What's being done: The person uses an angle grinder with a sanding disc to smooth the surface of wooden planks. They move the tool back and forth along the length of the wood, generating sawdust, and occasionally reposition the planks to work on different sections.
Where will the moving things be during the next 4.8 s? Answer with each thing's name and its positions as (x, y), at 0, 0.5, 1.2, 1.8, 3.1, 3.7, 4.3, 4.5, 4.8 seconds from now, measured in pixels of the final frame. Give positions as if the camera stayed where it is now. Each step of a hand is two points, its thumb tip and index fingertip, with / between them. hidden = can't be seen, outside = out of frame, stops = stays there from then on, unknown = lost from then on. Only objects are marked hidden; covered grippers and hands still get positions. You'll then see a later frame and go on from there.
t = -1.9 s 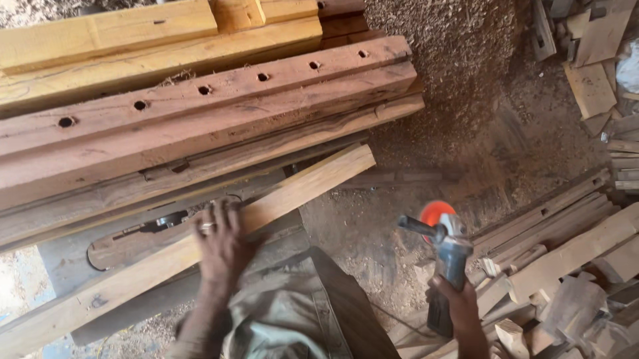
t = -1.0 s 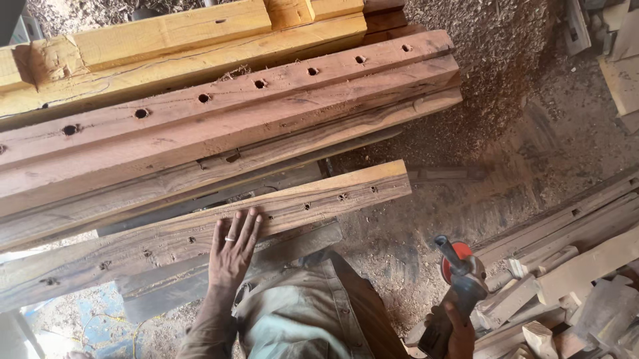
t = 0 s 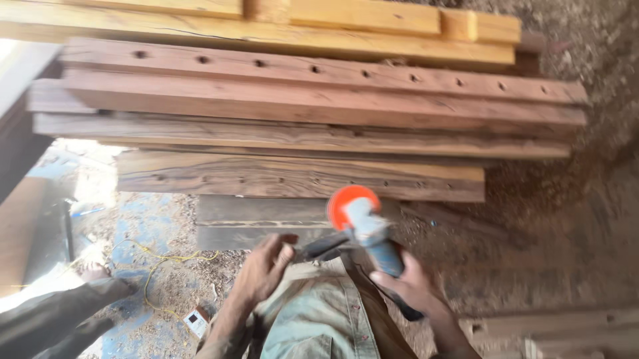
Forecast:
angle grinder with orange disc: (372, 237) (221, 205) (128, 186) (176, 188) (331, 199) (406, 206) (481, 222) (505, 226) (508, 234)
left hand: (293, 245)/(291, 236) (186, 231)/(179, 235) (98, 215)/(93, 228) (147, 214)/(134, 224) (304, 210)/(286, 218) (380, 210)/(362, 212) (454, 218)/(434, 210) (473, 218)/(459, 203) (482, 225)/(466, 210)
right hand: (375, 276)/(380, 250) (232, 216)/(250, 210) (125, 197)/(159, 190) (180, 199)/(214, 190) (347, 214)/(355, 219) (424, 223)/(417, 215) (502, 240)/(482, 234) (523, 243)/(500, 236) (527, 250)/(505, 240)

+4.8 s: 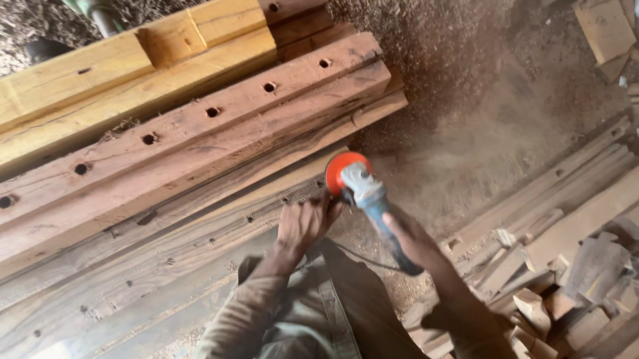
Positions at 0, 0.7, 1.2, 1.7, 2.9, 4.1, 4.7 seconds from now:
angle grinder with orange disc: (371, 199) (303, 215) (128, 271) outside (171, 262) (350, 204) (112, 286)
left hand: (341, 203)/(326, 190) (274, 230)/(256, 235) (106, 301)/(94, 316) outside (140, 289)/(123, 303) (316, 214)/(298, 214) (95, 316)/(86, 331)
right hand: (389, 214)/(379, 200) (320, 232)/(320, 217) (137, 286)/(167, 250) outside (187, 277)/(211, 254) (362, 225)/(353, 220) (113, 306)/(144, 271)

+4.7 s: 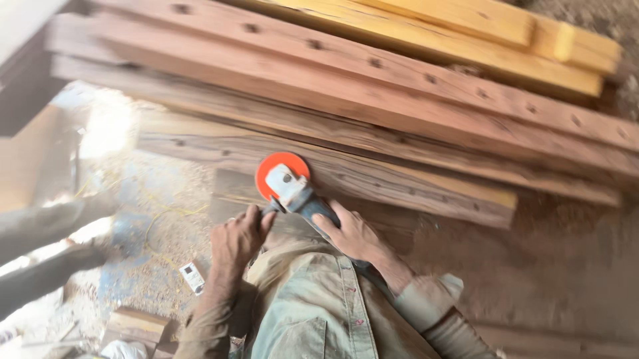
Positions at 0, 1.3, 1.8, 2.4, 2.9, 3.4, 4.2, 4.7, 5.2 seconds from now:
angle grinder with orange disc: (304, 201) (330, 217) (396, 234) (492, 264) (515, 249) (488, 233) (270, 174) (166, 154) (227, 172)
left hand: (274, 215)/(254, 221) (297, 226)/(278, 226) (366, 237)/(346, 232) (462, 252)/(438, 239) (489, 238)/(464, 225) (460, 226)/(439, 213) (241, 193)/(222, 200) (144, 181)/(129, 196) (196, 189)/(178, 199)
right hand: (317, 218)/(326, 205) (343, 238)/(351, 231) (409, 256)/(408, 243) (504, 287)/(489, 272) (527, 272)/(505, 264) (501, 253)/(482, 245) (283, 189)/(301, 177) (170, 167)/(200, 160) (232, 182)/(258, 180)

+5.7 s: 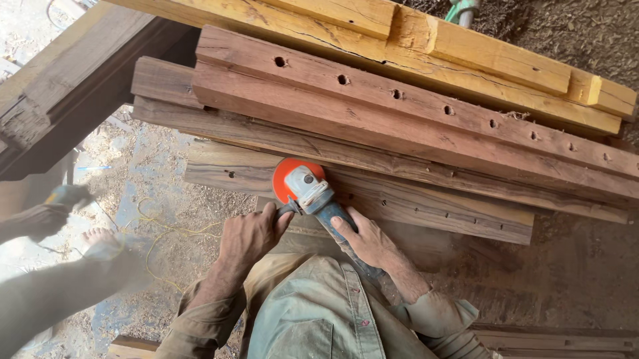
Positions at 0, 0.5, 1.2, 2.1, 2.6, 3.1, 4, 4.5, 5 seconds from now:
angle grinder with orange disc: (321, 204) (364, 214) (462, 231) (543, 274) (445, 247) (284, 203) (349, 229) (395, 248) (465, 267)
left hand: (290, 215)/(268, 221) (337, 222)/(316, 221) (440, 229)/(419, 223) (528, 264)/(509, 249) (424, 249)/(403, 247) (250, 217)/(229, 227) (322, 240)/(300, 244) (367, 253)/(347, 254) (440, 265)/(417, 256)
right hand: (337, 219)/(347, 214) (379, 231)/(386, 228) (479, 248)/(461, 245) (548, 293)/(526, 282) (459, 268)/(450, 253) (300, 219)/(302, 204) (365, 252)/(366, 244) (414, 269)/(408, 250) (481, 289)/(464, 273)

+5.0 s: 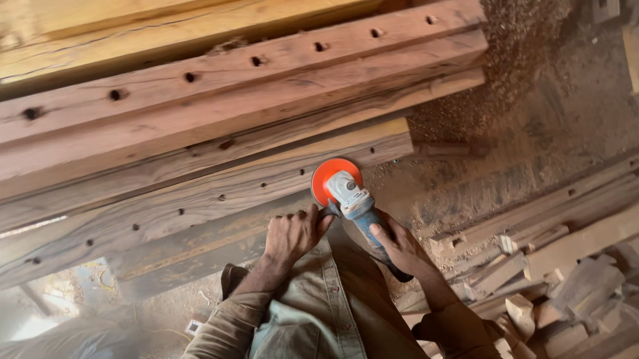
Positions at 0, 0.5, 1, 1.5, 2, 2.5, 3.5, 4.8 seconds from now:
angle grinder with orange disc: (359, 208) (409, 203) (434, 185) (428, 183) (298, 188) (155, 222) (70, 266) (104, 236)
dark-grained plank with small holes: (218, 193) (218, 193) (218, 193) (218, 193) (218, 193) (218, 193) (239, 162) (204, 184)
left hand: (329, 219)/(307, 219) (379, 206)/(358, 199) (405, 184)/(381, 179) (399, 177)/(380, 167) (269, 203)/(250, 212) (133, 248)/(120, 265) (44, 251)/(85, 241) (22, 307)/(65, 289)
right hand: (375, 226)/(371, 211) (424, 220)/(414, 207) (448, 204)/(430, 200) (441, 194)/(426, 189) (315, 203)/(320, 189) (160, 234)/(186, 205) (105, 328)/(107, 251) (133, 282)/(134, 225)

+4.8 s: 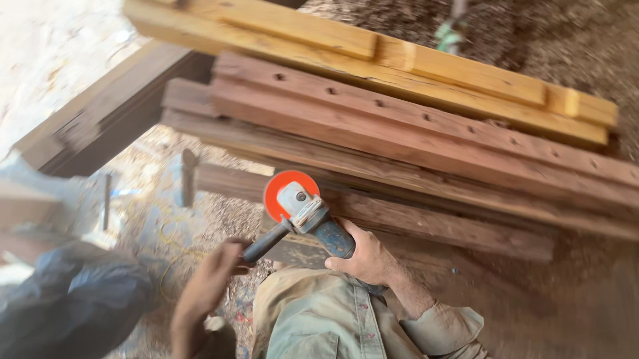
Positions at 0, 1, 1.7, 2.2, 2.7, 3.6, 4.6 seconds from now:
angle grinder with orange disc: (316, 219) (246, 203) (303, 218) (352, 230) (395, 241) (440, 265) (283, 220)
left hand: (233, 243)/(247, 244) (217, 222)/(202, 235) (275, 232)/(255, 238) (323, 241)/(302, 247) (367, 250)/(346, 253) (413, 265)/(393, 258) (258, 237)/(238, 244)
right hand: (328, 264)/(331, 221) (251, 218)/(269, 210) (312, 234)/(322, 230) (364, 250)/(368, 251) (412, 263)/(407, 251) (447, 286)/(439, 278) (290, 238)/(301, 226)

